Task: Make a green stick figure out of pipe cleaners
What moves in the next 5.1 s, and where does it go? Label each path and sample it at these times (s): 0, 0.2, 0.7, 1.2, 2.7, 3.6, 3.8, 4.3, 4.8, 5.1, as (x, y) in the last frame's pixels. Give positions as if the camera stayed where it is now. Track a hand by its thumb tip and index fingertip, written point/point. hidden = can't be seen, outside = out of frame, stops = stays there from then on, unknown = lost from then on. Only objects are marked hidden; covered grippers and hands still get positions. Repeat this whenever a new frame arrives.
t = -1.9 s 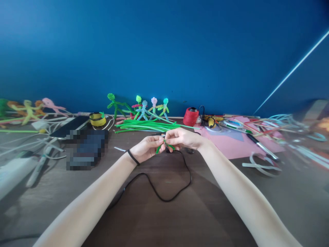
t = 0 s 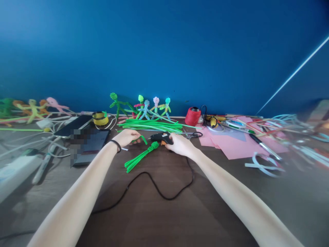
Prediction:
short green pipe cleaner piece: (142, 138) (141, 145) (143, 147) (144, 149) stops
green pipe cleaner figure with round head: (142, 156) (142, 156) (143, 156) (145, 133) (148, 131) (152, 131) stops
black hot glue gun: (163, 139) (164, 139) (168, 128) (179, 118) (173, 127) (172, 128) stops
left hand: (142, 138)/(141, 140) (140, 142)/(139, 143) (151, 156)/(147, 152) (152, 129)/(152, 131) (148, 125)/(152, 127) (155, 127)/(156, 132) stops
right hand: (165, 146)/(169, 142) (168, 144)/(170, 145) (170, 135)/(170, 136) (174, 131)/(172, 126) (168, 133)/(168, 135) (166, 134)/(167, 134) (166, 134)/(167, 135) (165, 135)/(166, 135) (165, 135)/(168, 137) (165, 135)/(168, 138)

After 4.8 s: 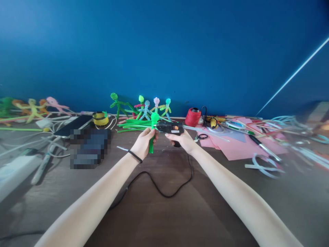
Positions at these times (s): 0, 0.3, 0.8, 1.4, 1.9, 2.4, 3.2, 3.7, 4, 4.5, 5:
short green pipe cleaner piece: (146, 150) (146, 150) (146, 150) (146, 150) (146, 150) (146, 150) (146, 150) (146, 150) (146, 150) (150, 153) (153, 146)
green pipe cleaner figure with round head: (153, 132) (153, 132) (153, 132) (153, 132) (152, 131) (152, 131) (150, 128) (141, 124) (142, 125) (143, 126) (145, 127)
black hot glue gun: (172, 129) (172, 129) (172, 129) (172, 129) (172, 129) (172, 129) (172, 136) (169, 142) (173, 146) stops
left hand: (157, 129)/(157, 133) (157, 129)/(157, 133) (157, 130)/(157, 133) (157, 129)/(157, 133) (156, 129)/(156, 133) (156, 129)/(156, 133) (152, 126)/(154, 130) (145, 121)/(146, 125) (144, 122)/(146, 125) (146, 123)/(148, 126) (149, 124)/(150, 127)
right hand: (167, 135)/(169, 138) (166, 136)/(169, 138) (167, 136)/(170, 139) (167, 136)/(171, 139) (167, 136)/(170, 139) (167, 135)/(168, 137) (169, 132)/(169, 144) (170, 140)/(177, 148) (156, 151)/(154, 149) (156, 153)/(152, 153) (158, 146)/(159, 147)

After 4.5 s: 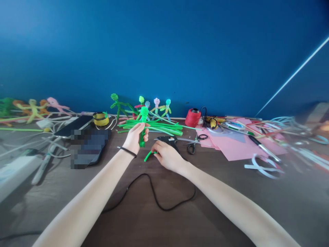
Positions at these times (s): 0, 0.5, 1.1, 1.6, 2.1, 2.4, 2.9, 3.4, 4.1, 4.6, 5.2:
short green pipe cleaner piece: (150, 154) (153, 146) (160, 134) (159, 132) (159, 133) (160, 133) (160, 133) (161, 133) (162, 131) (161, 131) (164, 131)
green pipe cleaner figure with round head: (143, 126) (145, 128) (153, 132) (158, 134) (159, 134) (159, 134) (159, 135) (160, 136) (161, 134) stops
left hand: (146, 123)/(148, 126) (149, 125)/(150, 127) (158, 131)/(158, 131) (164, 134)/(161, 134) (165, 134)/(162, 134) (165, 135)/(163, 135) (165, 135)/(163, 135) (167, 135)/(163, 138) (165, 133)/(161, 138) (162, 131)/(161, 141) (161, 130)/(159, 141)
right hand: (156, 154)/(152, 154) (158, 146)/(159, 147) (164, 138)/(166, 135) (162, 136)/(168, 137) (163, 135)/(168, 137) (163, 135)/(168, 137) (163, 135)/(168, 137) (164, 134)/(169, 137) (164, 135)/(169, 136) (163, 136)/(168, 137) (163, 137)/(167, 138)

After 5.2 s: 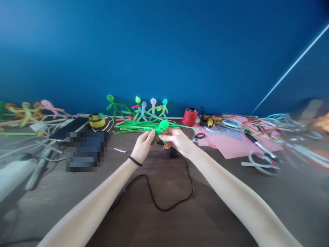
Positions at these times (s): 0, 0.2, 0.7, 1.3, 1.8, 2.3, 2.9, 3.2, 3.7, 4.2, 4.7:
left hand: (156, 131)/(155, 141) (156, 131)/(155, 142) (156, 131)/(155, 142) (158, 131)/(157, 144) (159, 131)/(160, 143) (159, 132)/(161, 144) (159, 132)/(159, 141) (161, 133)/(161, 140) (160, 133)/(162, 139) (161, 132)/(164, 140) (163, 134)/(164, 139)
right hand: (159, 137)/(163, 139) (158, 137)/(161, 137) (159, 136)/(159, 133) (159, 135)/(159, 133) (161, 135)/(160, 133) (162, 136)/(162, 134) (161, 137)/(159, 134) (162, 137)/(160, 134) (162, 138)/(161, 135) stops

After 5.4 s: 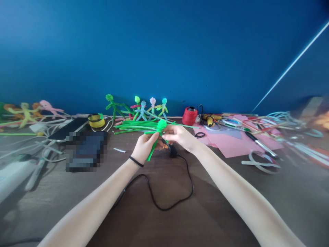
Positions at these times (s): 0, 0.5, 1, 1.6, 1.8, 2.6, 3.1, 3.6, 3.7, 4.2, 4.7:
left hand: (162, 132)/(162, 139) (160, 132)/(161, 139) (160, 132)/(161, 140) (162, 132)/(163, 141) (162, 132)/(163, 142) (161, 133)/(162, 141) (162, 134)/(163, 140) (163, 133)/(160, 133) (163, 132)/(158, 131) (159, 131)/(155, 137) (158, 132)/(153, 139)

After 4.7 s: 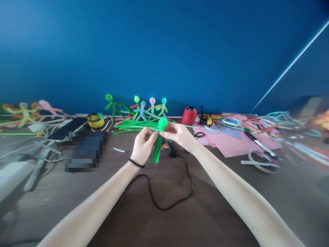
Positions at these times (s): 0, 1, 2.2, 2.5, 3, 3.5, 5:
green pipe cleaner figure with round head: (159, 139) (162, 141) (162, 144) (162, 143) (164, 144) (164, 144) (143, 129)
left hand: (158, 132)/(153, 139) (159, 133)/(155, 140) (162, 136)/(159, 138) (163, 136)/(160, 138) (165, 137)/(161, 137) (164, 136)/(161, 136) (142, 123)/(137, 126)
right hand: (161, 135)/(162, 134) (162, 135)/(164, 136) (161, 136)/(165, 137) (161, 135)/(166, 138) (162, 136)/(166, 138) (162, 137)/(166, 138) (182, 133)/(176, 131)

